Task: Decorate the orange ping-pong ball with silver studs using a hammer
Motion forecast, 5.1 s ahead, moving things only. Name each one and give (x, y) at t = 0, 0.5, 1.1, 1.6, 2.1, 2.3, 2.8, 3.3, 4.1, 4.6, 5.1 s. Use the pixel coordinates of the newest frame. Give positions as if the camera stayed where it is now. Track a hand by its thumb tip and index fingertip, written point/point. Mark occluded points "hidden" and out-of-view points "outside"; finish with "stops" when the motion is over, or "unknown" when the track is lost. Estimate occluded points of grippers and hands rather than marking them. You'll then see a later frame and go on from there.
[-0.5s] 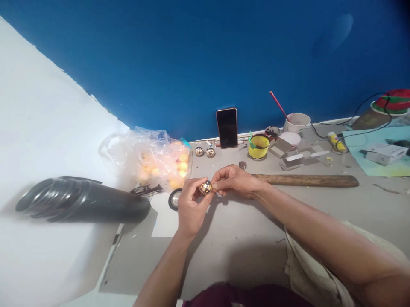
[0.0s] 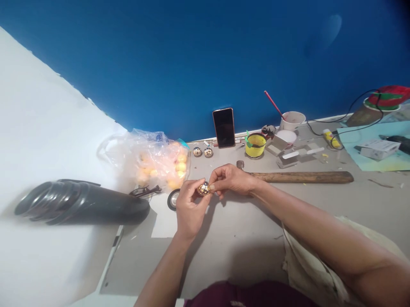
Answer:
claw hammer with wooden handle: (289, 177) (289, 177) (289, 177) (293, 176) (248, 150) (259, 174) (279, 171) (295, 173) (286, 174) stops
right hand: (208, 189)/(210, 188) (211, 192)/(216, 189) (228, 177)/(235, 176) (254, 186)/(250, 175) (224, 169)/(215, 169) (220, 177)/(215, 178) (236, 166)/(236, 163) (255, 179)/(249, 172) (225, 184)/(222, 184) (221, 182)/(221, 181) (211, 183)/(217, 184)

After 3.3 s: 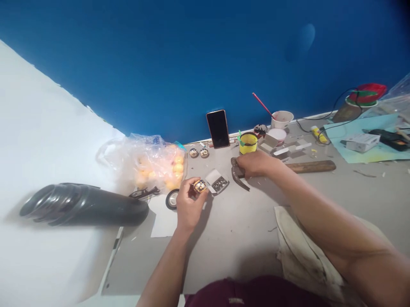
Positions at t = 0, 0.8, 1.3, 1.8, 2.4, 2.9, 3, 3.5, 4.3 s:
claw hammer with wooden handle: (285, 168) (275, 169) stops
right hand: (249, 176)/(243, 170) (220, 182)/(218, 183) (217, 181)/(217, 180) (206, 181)/(212, 182) (205, 181)/(206, 181) (204, 183)/(204, 183) (204, 183)/(204, 183) (203, 183)/(205, 183) (204, 187)/(207, 182)

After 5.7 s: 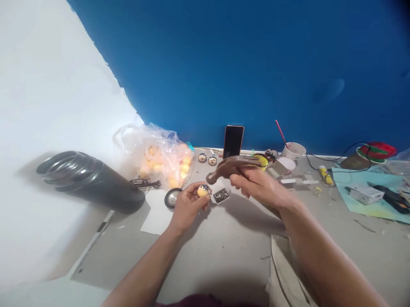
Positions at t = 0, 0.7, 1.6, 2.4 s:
orange ping-pong ball with silver studs: (204, 191) (205, 192) (225, 208) (225, 208)
claw hammer with wooden handle: (253, 174) (276, 195) (275, 202) (275, 202)
left hand: (211, 195)/(207, 185) (212, 195)/(208, 187) (226, 187)/(228, 179) (226, 149)/(221, 136)
right hand: (232, 178)/(222, 181) (242, 187)/(241, 184) (254, 166)/(254, 170) (243, 142)/(243, 142)

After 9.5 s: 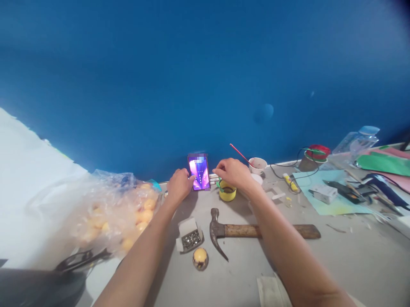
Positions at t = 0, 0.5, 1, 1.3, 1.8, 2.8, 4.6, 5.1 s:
left hand: (193, 175)/(190, 178) (202, 178)/(189, 176) (202, 179)/(190, 176) (203, 180)/(191, 176) (203, 178)/(191, 175) (199, 181)/(186, 178) unknown

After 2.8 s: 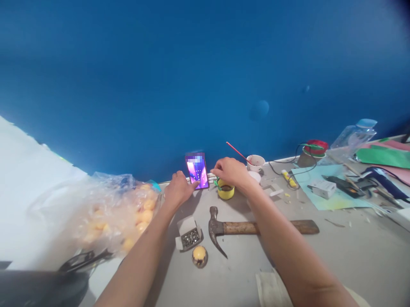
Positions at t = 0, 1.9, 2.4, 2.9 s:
orange ping-pong ball with silver studs: (200, 255) (200, 255) (198, 259) (196, 264)

